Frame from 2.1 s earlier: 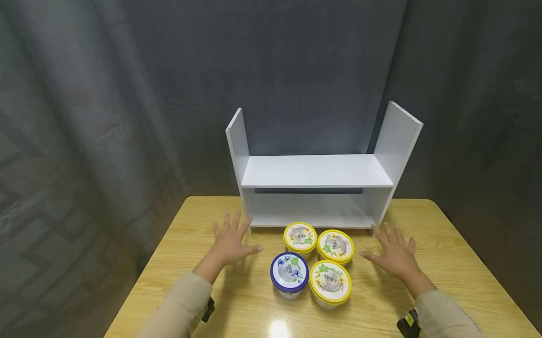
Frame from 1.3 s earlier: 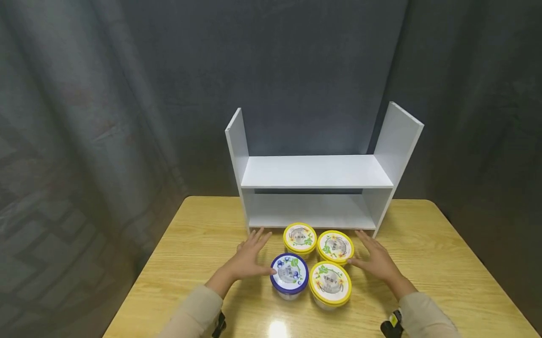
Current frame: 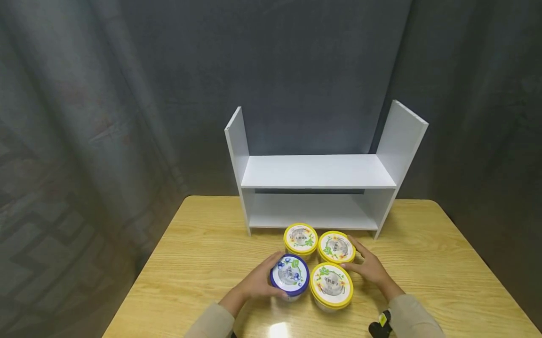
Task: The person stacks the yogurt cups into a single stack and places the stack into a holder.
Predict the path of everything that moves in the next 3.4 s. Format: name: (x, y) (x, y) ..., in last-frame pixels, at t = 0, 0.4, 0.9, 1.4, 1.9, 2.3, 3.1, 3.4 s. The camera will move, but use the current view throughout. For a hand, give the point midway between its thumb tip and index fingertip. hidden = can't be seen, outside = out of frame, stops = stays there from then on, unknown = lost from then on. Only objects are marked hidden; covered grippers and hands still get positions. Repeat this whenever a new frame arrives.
blue-lidded yogurt cup: (290, 277) (290, 277) (288, 276) (287, 274) (286, 271) (285, 265) (296, 245) (303, 240)
left hand: (288, 277) (288, 277) (287, 276) (285, 275) (283, 272) (282, 265) (294, 245) (300, 239)

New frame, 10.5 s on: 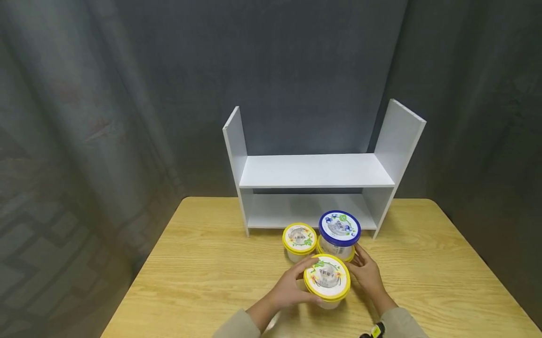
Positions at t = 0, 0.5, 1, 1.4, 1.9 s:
yellow-lidded yogurt cup: (327, 280) (330, 268) (335, 252) (338, 236) (337, 212)
left hand: (325, 282) (326, 270) (330, 253) (333, 235) (334, 210)

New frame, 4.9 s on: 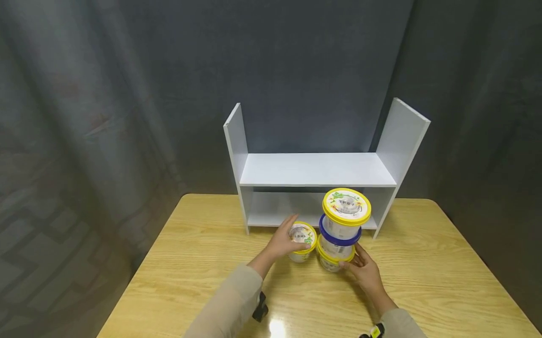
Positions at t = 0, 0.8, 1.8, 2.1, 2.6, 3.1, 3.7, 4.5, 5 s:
yellow-lidded yogurt cup: (301, 240) (301, 241) (300, 240) (299, 241) (297, 239) (294, 232) (290, 214) (296, 190) (312, 178)
left hand: (307, 232) (302, 241) (300, 244) (298, 244) (296, 242) (292, 234) (286, 216) (290, 191) (307, 178)

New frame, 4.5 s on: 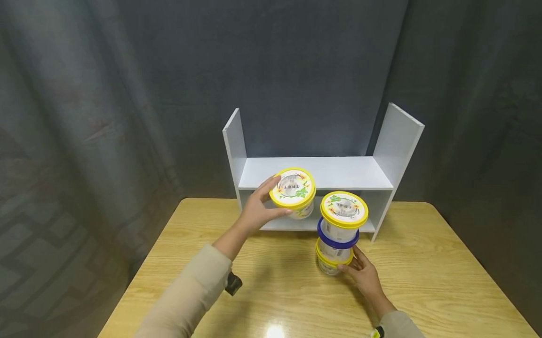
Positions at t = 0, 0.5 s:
yellow-lidded yogurt cup: (294, 192) (310, 181)
left hand: (289, 194) (305, 181)

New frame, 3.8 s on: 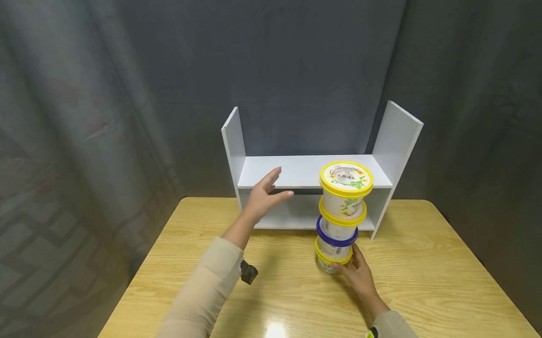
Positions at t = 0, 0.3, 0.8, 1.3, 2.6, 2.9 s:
left hand: (290, 179) (272, 177) (244, 171) (228, 169) (236, 159) (239, 157)

